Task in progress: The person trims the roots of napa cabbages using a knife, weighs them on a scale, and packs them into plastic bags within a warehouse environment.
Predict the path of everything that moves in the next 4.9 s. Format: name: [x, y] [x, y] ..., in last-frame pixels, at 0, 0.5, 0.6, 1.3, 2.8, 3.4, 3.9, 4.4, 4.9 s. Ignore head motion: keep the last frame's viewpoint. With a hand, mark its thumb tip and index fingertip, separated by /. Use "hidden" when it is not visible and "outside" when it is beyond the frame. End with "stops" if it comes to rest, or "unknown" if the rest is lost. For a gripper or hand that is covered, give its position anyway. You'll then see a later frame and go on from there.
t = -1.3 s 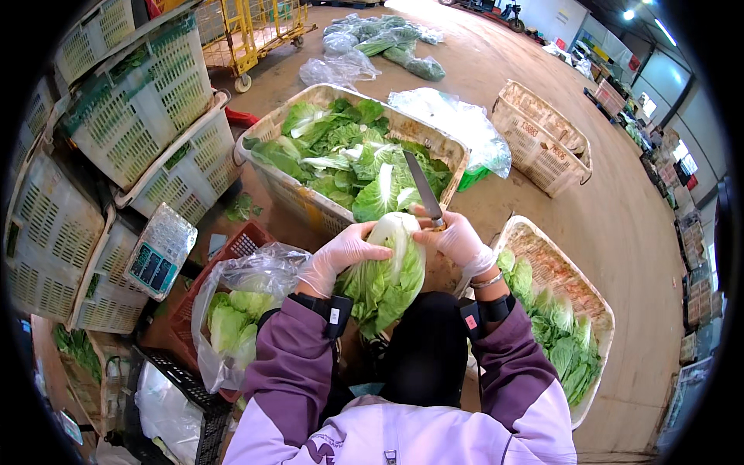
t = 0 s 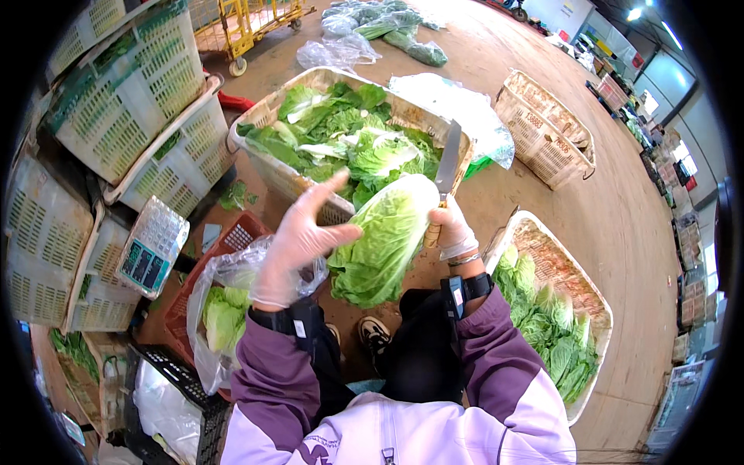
large napa cabbage: [384, 238] [372, 232] [259, 261] [248, 289] hidden hidden hidden hidden hidden
wooden-handled knife: [444, 184] [441, 173] [373, 190] [293, 227] [545, 388] [527, 361] [529, 369] [600, 305] [548, 287]
small napa cabbage: hidden hidden hidden hidden [520, 370] [525, 352] [514, 358] [546, 316] [508, 264]
clear plastic bag of cabbages: [232, 312] [232, 312] [232, 312] [250, 298] [240, 300] stops
left hand: [370, 243]/[348, 177] [373, 260]/[336, 184] [269, 288]/[235, 215] [242, 290]/[237, 267] [317, 303]/[319, 281] [516, 383]/[516, 360] [510, 364]/[511, 351] [537, 307]/[541, 298] [481, 241]/[486, 234]
right hand: [426, 211]/[411, 192] [423, 189]/[400, 168] [356, 215]/[362, 181] [284, 249]/[283, 246] [534, 387]/[543, 387] [516, 367]/[527, 364] [520, 377]/[532, 372] [580, 320]/[583, 313] [524, 305]/[538, 282]

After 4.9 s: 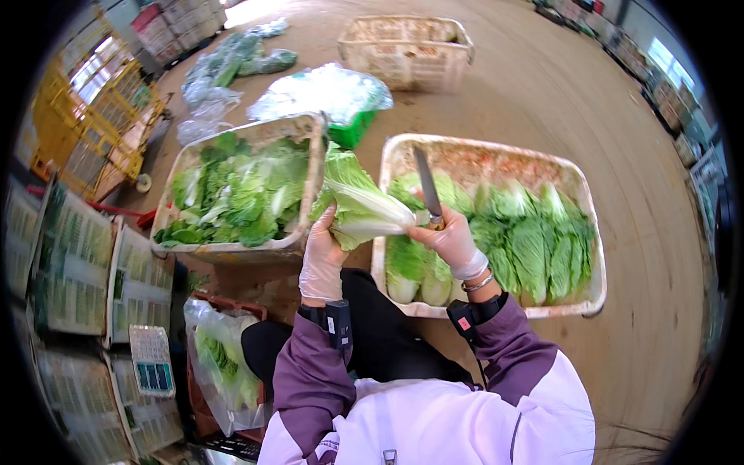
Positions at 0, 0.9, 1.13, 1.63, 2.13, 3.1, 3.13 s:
wooden-handled knife: [430, 195] [254, 176] [271, 135] [234, 167] [246, 165] [243, 184] [244, 182]
small napa cabbage: [363, 205] [217, 200] [230, 186] [245, 214] [226, 224] [241, 226] [241, 224]
left hand: [332, 202]/[341, 191] [220, 222]/[205, 213] [233, 216]/[215, 201] [257, 201]/[240, 184] [228, 208]/[232, 189] [251, 208]/[243, 196] [251, 208]/[243, 196]
right hand: [412, 230]/[417, 198] [245, 178]/[249, 191] [262, 154]/[265, 145] [252, 183]/[239, 171] [242, 170]/[234, 157] [260, 185]/[261, 179] [260, 184]/[262, 178]

